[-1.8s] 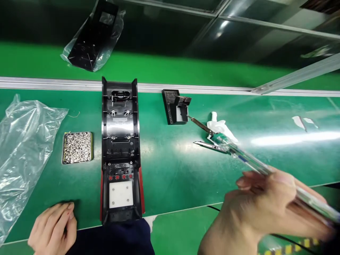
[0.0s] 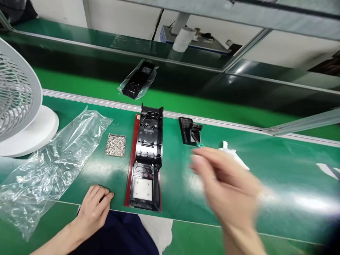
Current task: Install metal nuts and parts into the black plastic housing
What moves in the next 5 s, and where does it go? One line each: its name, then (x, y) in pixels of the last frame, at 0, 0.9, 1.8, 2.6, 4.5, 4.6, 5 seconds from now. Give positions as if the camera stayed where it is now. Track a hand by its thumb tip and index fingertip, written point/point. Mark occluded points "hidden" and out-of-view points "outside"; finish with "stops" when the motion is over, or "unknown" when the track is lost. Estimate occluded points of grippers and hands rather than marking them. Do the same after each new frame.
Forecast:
black plastic housing: (148, 157) (149, 164) (202, 176) (244, 120) (203, 92) stops
black plastic housing: (139, 79) (139, 79) (139, 79) (139, 79) (87, 143) (80, 151) (72, 153)
clear plastic bag: (58, 166) (58, 166) (78, 144) hidden (203, 99) stops
clear plastic bag: (138, 81) (138, 81) (138, 81) (138, 81) (97, 130) (93, 134) (92, 138)
left hand: (107, 196)/(114, 194) (91, 201)/(99, 199) (90, 105)/(87, 109) unknown

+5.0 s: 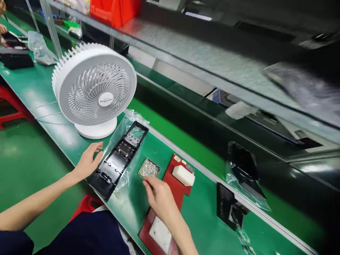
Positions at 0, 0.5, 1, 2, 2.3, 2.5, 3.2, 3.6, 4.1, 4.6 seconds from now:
black plastic housing: (120, 159) (121, 152) (134, 171) (206, 235) (220, 227) (219, 219) (179, 205) (179, 199) stops
clear plastic bag: (122, 152) (122, 152) (116, 144) stops
left hand: (102, 151)/(103, 143) (99, 149)/(102, 144) (107, 151)/(109, 143) outside outside/(217, 245) (261, 254)/(237, 238) (197, 202)/(191, 200) (154, 198)/(165, 198) (156, 219)/(161, 213) (147, 168)/(146, 168)
right hand: (145, 179)/(140, 178) (126, 153)/(124, 154) (146, 162)/(145, 164) (220, 243)/(225, 251) (254, 238)/(256, 233) unknown

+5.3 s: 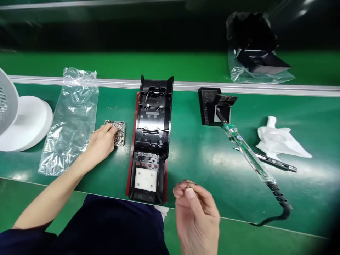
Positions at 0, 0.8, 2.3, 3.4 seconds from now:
small metal nut: (188, 185) (178, 183) hidden hidden
small metal nut: hidden (111, 142) (117, 164) hidden
left hand: (110, 134)/(115, 133) (108, 144)/(111, 141) (116, 164)/(117, 160) (142, 150)/(144, 149)
right hand: (187, 186)/(192, 185) (176, 181)/(177, 179) (156, 166)/(154, 161) (185, 183)/(182, 179)

